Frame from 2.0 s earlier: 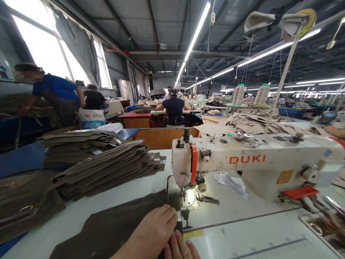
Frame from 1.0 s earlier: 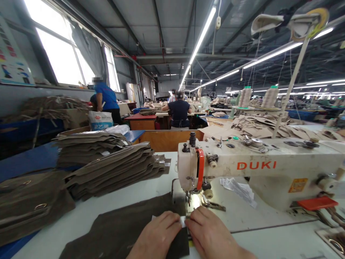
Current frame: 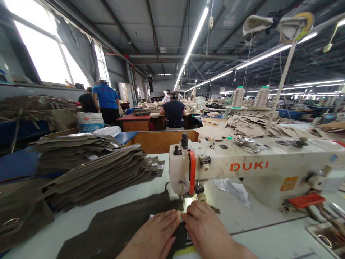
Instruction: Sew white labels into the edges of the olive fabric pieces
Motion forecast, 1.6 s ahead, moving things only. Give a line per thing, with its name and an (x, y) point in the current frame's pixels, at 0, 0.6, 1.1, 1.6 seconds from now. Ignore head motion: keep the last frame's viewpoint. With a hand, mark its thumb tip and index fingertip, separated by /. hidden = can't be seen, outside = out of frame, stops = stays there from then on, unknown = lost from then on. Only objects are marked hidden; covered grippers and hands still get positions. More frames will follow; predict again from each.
olive fabric piece: (124, 227) (129, 217) (130, 216) (131, 212)
white label: (181, 216) (183, 209) (184, 208) hidden
left hand: (170, 236)/(182, 221) (175, 226)/(185, 212) (175, 224)/(185, 210) (175, 216)/(183, 204)
right hand: (186, 225)/(183, 224) (189, 219)/(185, 219) stops

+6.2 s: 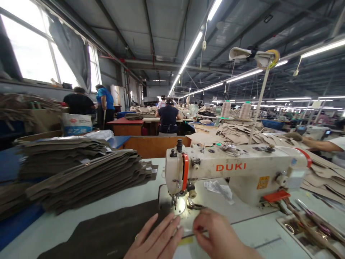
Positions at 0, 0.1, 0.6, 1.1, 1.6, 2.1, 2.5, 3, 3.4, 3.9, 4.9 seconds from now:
olive fabric piece: hidden (110, 240) (104, 243) (105, 241) (109, 238) (110, 237) (110, 237) (114, 233) (124, 222) (123, 224) (127, 227)
white label: hidden hidden (160, 229) (165, 226) (169, 223) (169, 223) (169, 224) (169, 222) (175, 213) (174, 217) (176, 220)
right hand: (201, 231)/(197, 235) (183, 244)/(178, 248) outside/(155, 255) outside/(159, 256) outside/(161, 254) (164, 258)/(161, 254) outside/(163, 255) (175, 229)/(171, 228) (181, 218)/(177, 219) (179, 221)/(176, 222) (178, 224)/(177, 223)

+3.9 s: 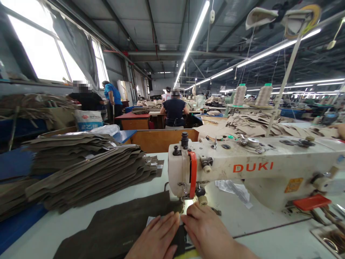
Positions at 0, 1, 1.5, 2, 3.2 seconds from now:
olive fabric piece: (123, 228) (128, 231) (128, 226) (128, 223) (129, 219)
white label: (180, 219) (182, 223) (184, 225) (183, 218) (183, 211)
right hand: (186, 225)/(182, 226) (185, 228)/(184, 227) (189, 219)/(186, 219) stops

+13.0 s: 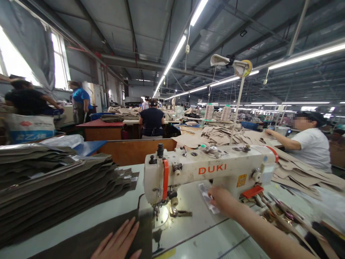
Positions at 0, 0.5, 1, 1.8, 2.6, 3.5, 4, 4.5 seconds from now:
white label: hidden hidden (202, 215) (142, 242) (150, 241) (150, 242) (150, 242) (151, 238)
right hand: (214, 200)/(210, 200) (214, 197)/(211, 202) (207, 214)/(204, 219) outside outside outside outside/(152, 253) (159, 244)/(154, 243)

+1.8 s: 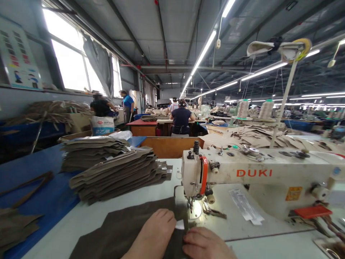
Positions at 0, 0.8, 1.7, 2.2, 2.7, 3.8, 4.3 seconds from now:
olive fabric piece: (132, 232) (136, 227) (135, 227) (136, 228) (138, 225) (141, 222) (144, 216)
white label: (180, 224) (186, 226) (186, 227) (186, 227) (187, 223) (172, 219) (174, 212)
left hand: (168, 224)/(175, 231) (179, 231)/(185, 234) (181, 229)/(186, 235) (175, 237)/(186, 232) (176, 250)/(189, 226) (183, 248)/(192, 225) (185, 238)/(194, 217)
right hand: outside/(181, 252) (186, 254)/(184, 253) (186, 257)/(185, 257) (191, 247)/(189, 237) (194, 231)/(190, 229) (194, 226)/(193, 229) (197, 219)/(194, 222)

